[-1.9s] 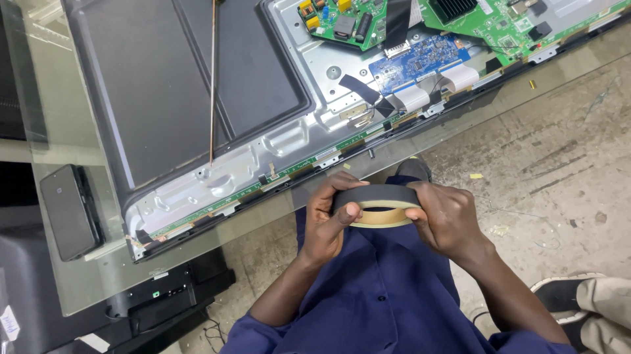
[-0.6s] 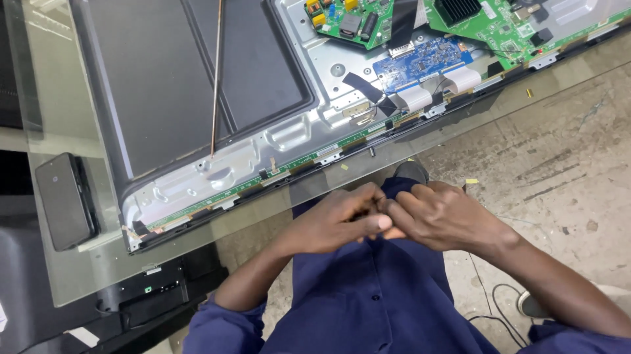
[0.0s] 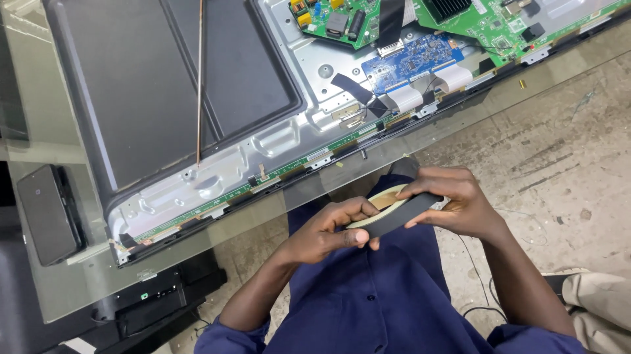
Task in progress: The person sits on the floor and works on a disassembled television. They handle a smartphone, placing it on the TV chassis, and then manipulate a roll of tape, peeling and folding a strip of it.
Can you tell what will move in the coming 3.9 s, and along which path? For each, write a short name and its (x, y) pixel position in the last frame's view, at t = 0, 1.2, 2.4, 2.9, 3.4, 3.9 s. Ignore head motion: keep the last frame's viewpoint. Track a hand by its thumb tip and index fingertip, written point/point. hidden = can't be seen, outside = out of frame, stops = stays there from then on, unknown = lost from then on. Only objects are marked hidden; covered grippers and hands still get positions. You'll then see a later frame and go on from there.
black tape roll with yellow backing: (391, 210) (367, 211) (372, 209) (369, 212) (361, 221) (373, 202)
left hand: (371, 237)/(386, 226) (372, 249)/(364, 234) (344, 217)/(360, 211) (334, 212)/(354, 212) (356, 204)/(371, 224) (375, 218)/(370, 218)
right hand: (398, 226)/(396, 198) (423, 219)/(434, 221) (399, 185)/(381, 189) (406, 187)/(401, 203) (378, 227)/(395, 209) (392, 218)/(399, 178)

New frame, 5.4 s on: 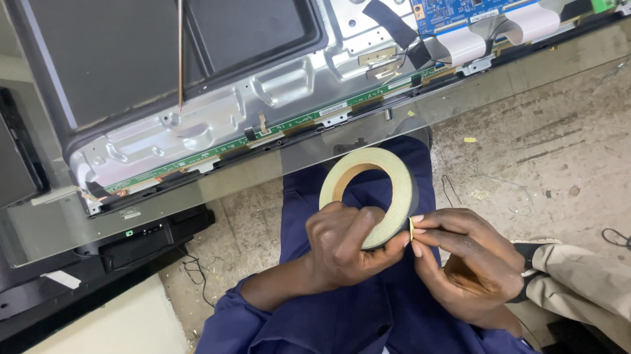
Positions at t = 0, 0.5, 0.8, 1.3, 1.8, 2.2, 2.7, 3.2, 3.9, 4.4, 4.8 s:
black tape roll with yellow backing: (368, 197) (373, 199) (367, 191) (380, 195) (389, 203) (392, 205) (398, 207) (384, 201) (360, 188) stops
left hand: (409, 230)/(377, 226) (406, 233)/(378, 230) (394, 222)/(381, 207) (391, 237)/(399, 234) (391, 236)/(402, 231) (391, 234)/(402, 236) (393, 237)/(408, 235) (397, 232)/(405, 227) (399, 221)/(396, 218) stops
right hand: (411, 237)/(415, 232) (432, 229)/(433, 227) (416, 230)/(418, 227) (406, 238)/(417, 231) (398, 240)/(414, 237) (402, 243)/(414, 236) (404, 244)/(416, 239) (411, 237)/(415, 228) (407, 223)/(407, 221) stops

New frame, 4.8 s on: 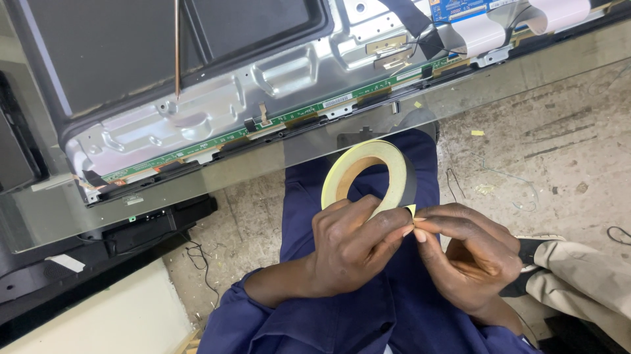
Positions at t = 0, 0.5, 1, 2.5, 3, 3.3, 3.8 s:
black tape roll with yellow backing: (369, 184) (368, 184) (367, 183) (371, 183) (380, 184) (383, 185) (401, 194)
right hand: (416, 225)/(417, 220) (415, 223)/(419, 220) (414, 221)/(416, 218) (414, 218)/(420, 224) (415, 212)/(422, 226) (415, 214)/(421, 225) (436, 217)/(436, 225)

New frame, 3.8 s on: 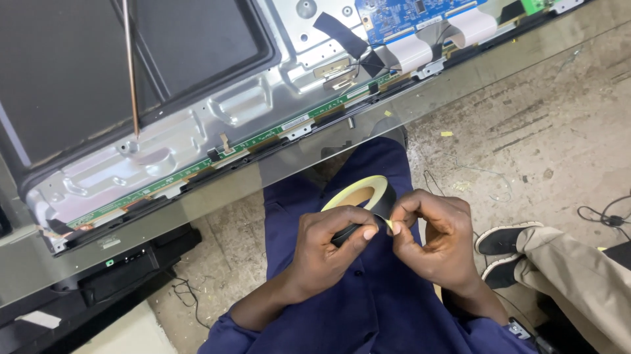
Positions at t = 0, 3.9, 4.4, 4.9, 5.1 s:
black tape roll with yellow backing: (360, 205) hidden hidden outside (499, 334)

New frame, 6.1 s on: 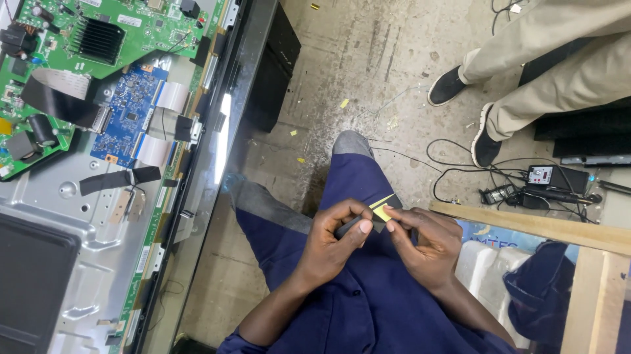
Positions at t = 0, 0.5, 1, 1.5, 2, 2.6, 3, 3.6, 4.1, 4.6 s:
black tape roll with yellow backing: (371, 212) (372, 210) (366, 200) (365, 198) (359, 200) (357, 195) (354, 189) (391, 200) (392, 217) (381, 208)
left hand: (369, 222)/(374, 224) (375, 226)/(378, 229) (370, 224)/(382, 225) (367, 228)/(369, 226) (371, 229)/(362, 225) (381, 235)/(369, 213) (389, 228)/(383, 210) (379, 210)/(354, 164) (374, 190)/(384, 183) (361, 170)/(373, 172)
right hand: (386, 218)/(384, 209) (389, 221)/(388, 213) (383, 226)/(385, 214) (393, 221)/(383, 222) (388, 222)/(392, 223) (403, 223)/(402, 217) (402, 213)/(405, 214) (427, 210)/(429, 218) (436, 215)/(437, 225) (436, 233)/(433, 233)

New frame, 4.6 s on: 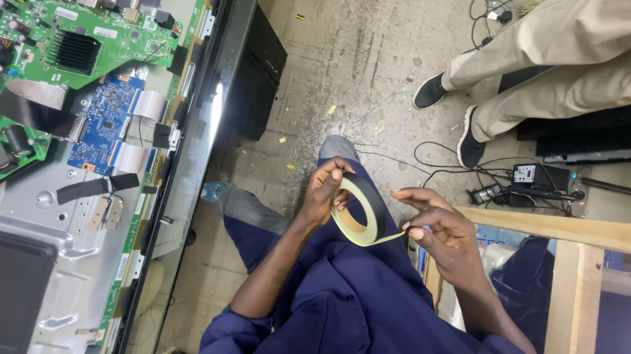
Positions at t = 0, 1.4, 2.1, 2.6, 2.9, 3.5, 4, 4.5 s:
black tape roll with yellow backing: (359, 208) (312, 153) (319, 159) (326, 172) (339, 195) (335, 195) (327, 182) (337, 197)
left hand: (339, 172)/(352, 174) (294, 137)/(308, 143) (302, 138)/(316, 147) (307, 142)/(318, 166) (322, 156)/(335, 164) (322, 157)/(337, 165) (313, 146)/(323, 151) (326, 156)/(339, 163)
right hand: (408, 230)/(406, 231) (380, 258)/(389, 261) (395, 252)/(397, 263) (411, 236)/(414, 236) (415, 224)/(413, 211) (405, 205)/(402, 193) (406, 231)/(408, 229) (396, 203)/(396, 189)

